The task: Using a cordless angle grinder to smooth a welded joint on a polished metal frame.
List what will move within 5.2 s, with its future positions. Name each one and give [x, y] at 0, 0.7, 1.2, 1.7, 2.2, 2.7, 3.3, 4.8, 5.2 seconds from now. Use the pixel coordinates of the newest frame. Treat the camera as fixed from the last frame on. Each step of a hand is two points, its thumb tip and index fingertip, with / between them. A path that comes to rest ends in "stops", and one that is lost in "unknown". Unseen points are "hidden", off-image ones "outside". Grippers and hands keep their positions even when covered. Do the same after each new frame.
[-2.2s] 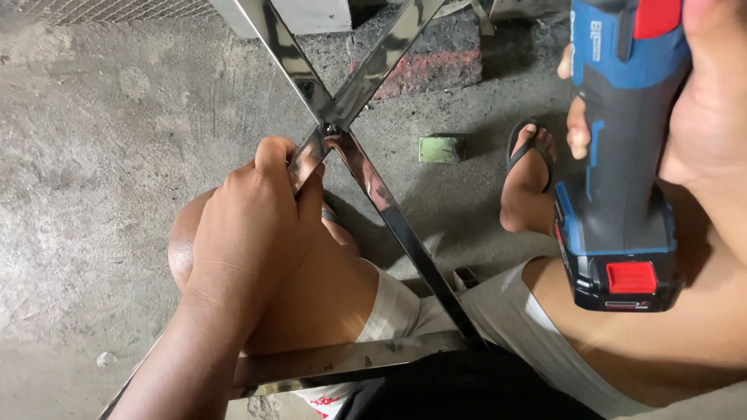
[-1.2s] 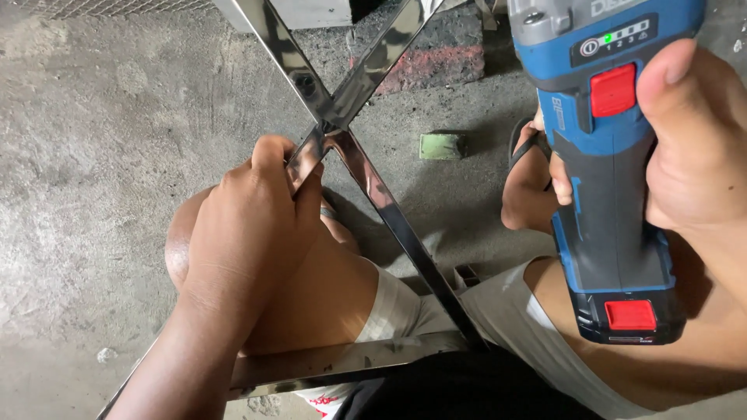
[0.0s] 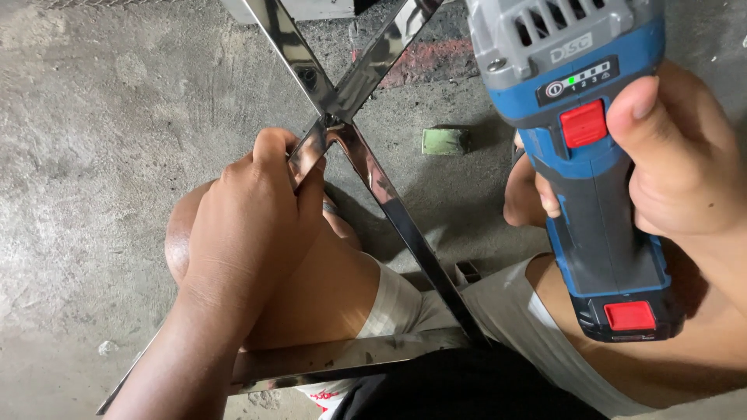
blue cordless angle grinder: [581, 146] [609, 122] [594, 141] [587, 152] [680, 96] outside outside outside outside
polished metal cross frame: [333, 120] [333, 123] [335, 120] [335, 121] [332, 124] [335, 128] [330, 127] [337, 133] [340, 134]
left hand: [311, 156]/[287, 171] [311, 161]/[286, 171] [311, 158]/[289, 169] [312, 156]/[289, 169] [312, 162]/[286, 175] [312, 171]/[282, 173] [311, 165]/[283, 175] [316, 167]/[291, 179] [317, 171]/[293, 176]
right hand: [627, 102]/[559, 95] [662, 61]/[576, 43] [655, 86]/[550, 116] [641, 105]/[547, 118] outside/[616, 34] outside outside outside outside

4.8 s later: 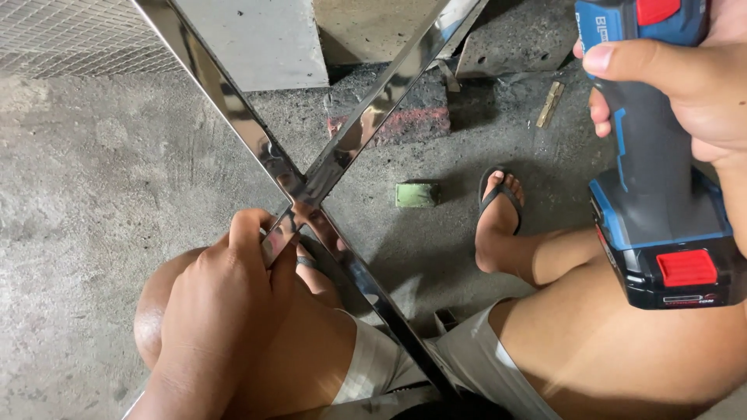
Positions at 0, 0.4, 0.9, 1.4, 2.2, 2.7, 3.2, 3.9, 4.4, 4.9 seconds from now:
blue cordless angle grinder: [644, 64] [630, 81] [642, 61] [615, 84] [614, 91] [605, 108] [612, 97] [591, 167] [564, 182] [546, 206]
right hand: [602, 58]/[604, 27] [584, 97]/[572, 38] [602, 69]/[595, 15] [571, 102]/[562, 51] [570, 109]/[564, 57] [559, 131]/[557, 69] [565, 119]/[559, 67] [551, 200]/[535, 133] [533, 220]/[529, 168] [523, 246]/[514, 182]

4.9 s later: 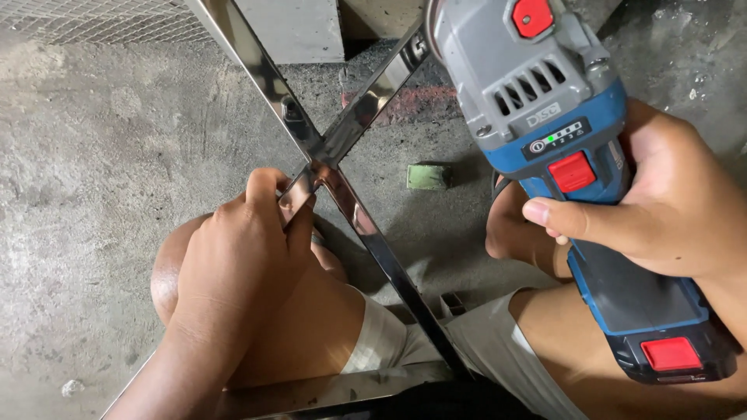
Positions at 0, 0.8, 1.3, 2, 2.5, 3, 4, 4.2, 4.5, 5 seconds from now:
blue cordless angle grinder: [575, 177] [577, 170] [590, 158] [574, 171] [577, 170] [621, 135] [734, 369] [740, 384] [722, 385] [671, 344]
polished metal cross frame: [321, 166] [322, 165] [322, 165] [322, 165] [322, 165] [324, 165] [343, 167] [347, 161] [339, 149] [337, 148]
left hand: [300, 195]/[273, 208] [301, 195]/[275, 207] [301, 195]/[276, 206] [301, 201]/[277, 206] [301, 199]/[276, 207] [302, 197]/[277, 207] [311, 211]/[276, 209] [318, 208]/[281, 210] [317, 195]/[282, 203] [325, 192]/[286, 175]
right hand: [549, 219]/[542, 153] [544, 210]/[542, 144] [555, 196]/[554, 132] [548, 220]/[532, 155] [548, 220]/[531, 140] [580, 157]/[572, 92] outside/[713, 291] outside/[702, 295] outside/[660, 283] [744, 392]/[611, 290]

